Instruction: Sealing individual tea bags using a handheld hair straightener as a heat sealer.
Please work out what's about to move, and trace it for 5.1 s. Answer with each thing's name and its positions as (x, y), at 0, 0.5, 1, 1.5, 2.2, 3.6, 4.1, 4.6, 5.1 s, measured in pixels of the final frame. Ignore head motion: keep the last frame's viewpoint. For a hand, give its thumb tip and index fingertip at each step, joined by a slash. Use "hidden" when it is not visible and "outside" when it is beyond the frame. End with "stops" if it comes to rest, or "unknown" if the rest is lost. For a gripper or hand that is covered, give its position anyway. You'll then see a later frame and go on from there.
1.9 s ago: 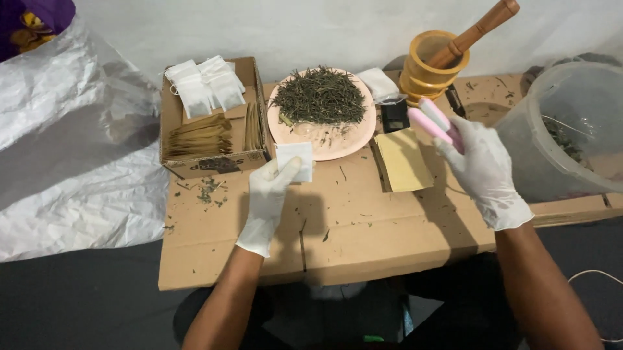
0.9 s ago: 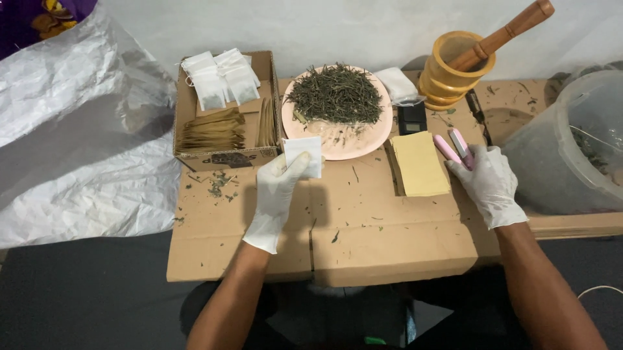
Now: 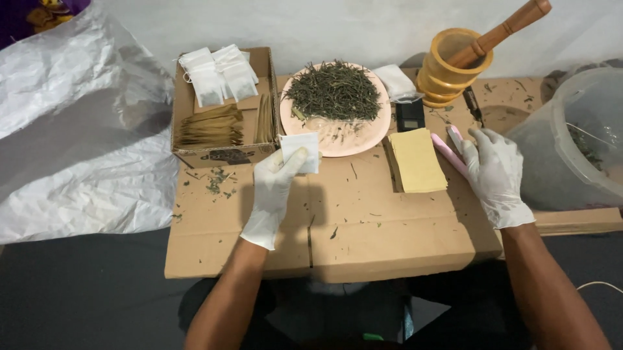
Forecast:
white tea bag: (300, 154) (300, 152) (300, 152) (304, 154) (335, 174) (332, 185) (391, 151) (378, 171) (367, 186)
brown paper pouch: (418, 160) (418, 160) (415, 162) (422, 156) (364, 166) (342, 200) (323, 175) (327, 200) (335, 164)
left hand: (304, 153)/(308, 147) (312, 150)/(311, 154) (312, 148)/(311, 153) (308, 155)/(313, 149) (340, 179)/(341, 178) (333, 184)/(332, 190) (307, 159)/(313, 176) (317, 156)/(319, 186) (292, 150)/(299, 161)
right hand: (456, 137)/(471, 140) (410, 205)/(415, 167) (418, 194)/(418, 176) (447, 152)/(440, 142) (380, 159)/(379, 166) (337, 171)/(322, 154) (404, 133)/(385, 131) (354, 180)/(342, 152) (363, 172)/(376, 173)

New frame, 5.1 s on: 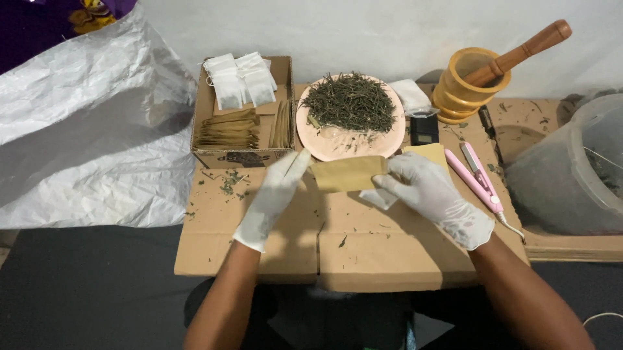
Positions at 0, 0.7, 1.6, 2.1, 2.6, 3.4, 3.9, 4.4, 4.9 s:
white tea bag: (379, 197) (369, 219) (373, 216) (372, 226) (380, 222) (378, 225) hidden hidden hidden
brown paper pouch: (348, 174) (349, 189) (355, 199) (358, 202) (350, 198) (356, 207) (361, 208) stops
left hand: (308, 157)/(313, 169) (358, 194)/(343, 187) (351, 192)/(347, 189) (360, 199)/(353, 197) (365, 225)/(363, 166) (361, 232)/(367, 178) (367, 233)/(370, 180) (375, 233)/(373, 184) (371, 227)/(366, 186)
right hand: (375, 184)/(388, 185) (354, 208)/(371, 206) (361, 194)/(370, 200) (359, 207)/(365, 204) (364, 206)/(361, 207) (370, 216)/(366, 213) (361, 219)/(361, 215) (374, 220)/(362, 211) (381, 218)/(362, 193)

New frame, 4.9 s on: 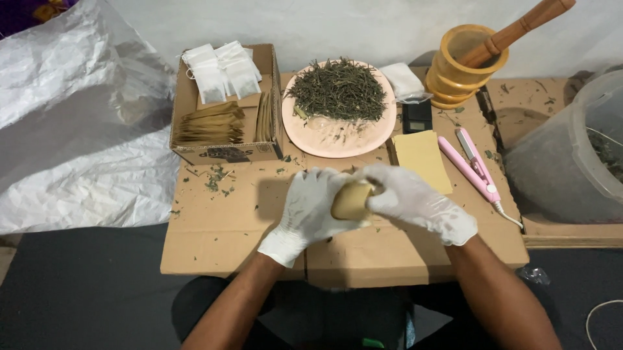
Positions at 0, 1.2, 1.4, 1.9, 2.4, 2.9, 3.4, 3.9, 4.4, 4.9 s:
white tea bag: hidden (375, 174) (373, 173) (364, 168) (356, 167) (357, 168) (356, 169) (352, 172) (350, 178) (379, 162)
brown paper pouch: (351, 200) (344, 189) (344, 188) (339, 184) (333, 176) (336, 177) (335, 176) (333, 176) (336, 182) (340, 171)
left hand: (360, 223)/(354, 180) (363, 219)/(337, 170) (364, 217)/(335, 169) (360, 212)/(332, 171) (356, 197)/(322, 155) (357, 198)/(324, 153) (354, 198)/(323, 150) (347, 198)/(323, 151) (347, 193)/(328, 157) (314, 163)/(328, 166)
right hand: (369, 214)/(350, 187) (373, 174)/(374, 146) (369, 173)/(369, 146) (360, 176)/(357, 146) (362, 164)/(366, 143) (361, 165)/(364, 160) (357, 170)/(359, 168) (351, 175)/(349, 170) (340, 196)/(335, 185) (354, 170)/(349, 165)

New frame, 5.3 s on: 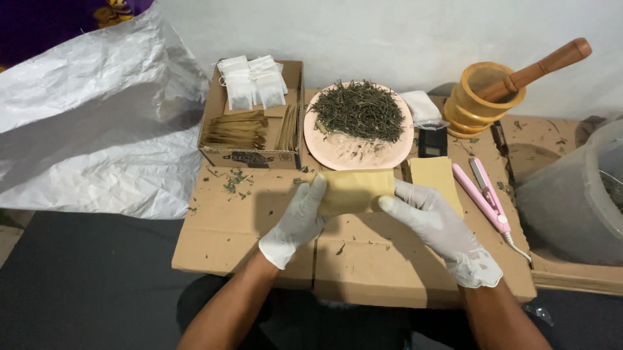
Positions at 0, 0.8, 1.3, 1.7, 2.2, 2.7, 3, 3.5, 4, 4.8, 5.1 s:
brown paper pouch: (354, 192) (363, 207) (359, 192) (340, 172) (366, 185) (361, 202) (361, 211) (359, 217) (363, 220) (349, 189) (352, 192)
left hand: (332, 172)/(352, 183) (363, 197)/(384, 203) (350, 173)/(366, 180) (319, 155)/(364, 155) (359, 200)/(357, 188) (372, 203)/(364, 199) (372, 200)/(365, 198) (367, 197)/(359, 199) (366, 188)/(362, 195) (344, 183)/(334, 191) (346, 186)/(321, 203)
right hand: (375, 196)/(359, 190) (367, 230)/(356, 226) (376, 203)/(359, 191) (376, 200)/(379, 175) (357, 193)/(361, 198) (364, 213)/(376, 223) (367, 208)/(369, 217) (369, 204)/(369, 216) (373, 197)/(376, 208) (493, 182)/(511, 172) (469, 198)/(498, 196)

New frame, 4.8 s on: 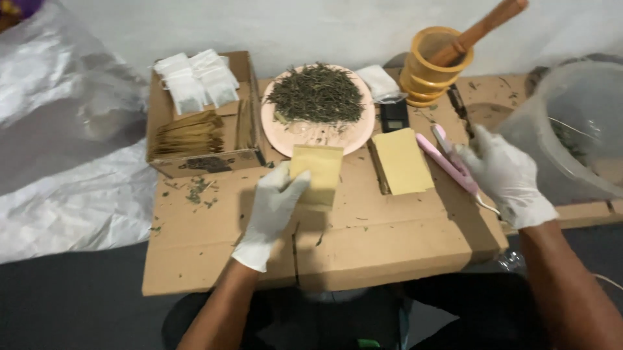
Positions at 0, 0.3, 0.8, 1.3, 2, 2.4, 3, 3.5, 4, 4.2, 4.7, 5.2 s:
pink hair straightener: (450, 162) (451, 156) (458, 153) (370, 179) (366, 176) (366, 174) (364, 171) (354, 178) (356, 178) (356, 179) (341, 182) (337, 182)
brown paper pouch: (314, 177) (318, 180) (320, 179) (337, 186) (341, 193) (341, 193) (342, 192) (336, 196) (335, 190) (334, 190) (322, 191) (319, 192)
left hand: (308, 172)/(300, 182) (310, 175)/(288, 197) (311, 176)/(307, 188) (326, 186)/(327, 187) (338, 184)/(342, 180) (336, 185)/(340, 181) (336, 183)/(329, 154) (337, 189)/(347, 177) (330, 200)/(349, 185) (330, 210)/(347, 187) (314, 198)/(341, 193) (314, 205)/(339, 195)
right hand: (454, 146)/(471, 133) (436, 165)/(462, 158) (460, 168)/(460, 146) (366, 195)/(363, 163) (361, 189)/(353, 165) (362, 187)/(354, 165) (361, 188)/(350, 168) (353, 194)/(348, 179) (351, 196)/(346, 179) (351, 197)/(346, 179) (350, 194)/(336, 172) (349, 194)/(335, 172)

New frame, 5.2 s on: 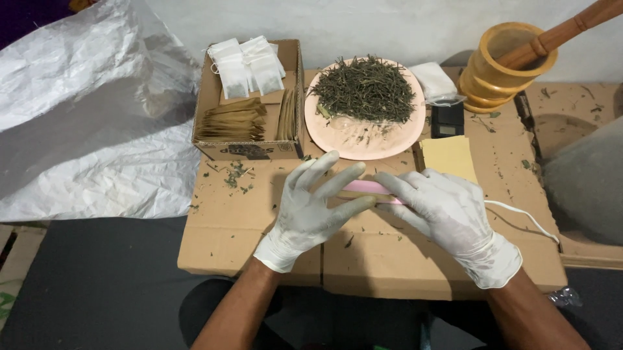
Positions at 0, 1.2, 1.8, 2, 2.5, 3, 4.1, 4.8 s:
pink hair straightener: (382, 193) (372, 208) (370, 210) (371, 210) (369, 210) (370, 210) (379, 201) (384, 197)
brown paper pouch: (356, 196) (353, 200) (352, 203) (352, 203) (348, 219) (348, 220) (357, 210) (359, 211)
left hand: (350, 209)/(378, 204) (362, 198)/(365, 188) (360, 197)/(357, 195) (361, 196)/(357, 194) (356, 194)/(352, 195) (352, 185)/(353, 196) (362, 208)/(368, 182) (363, 203)/(371, 192)
right hand: (388, 202)/(376, 177) (373, 215)/(368, 196) (374, 219)/(370, 200) (372, 220)/(365, 198) (373, 221)/(362, 197) (372, 220)/(364, 198) (383, 210)/(377, 189) (384, 211)/(387, 180)

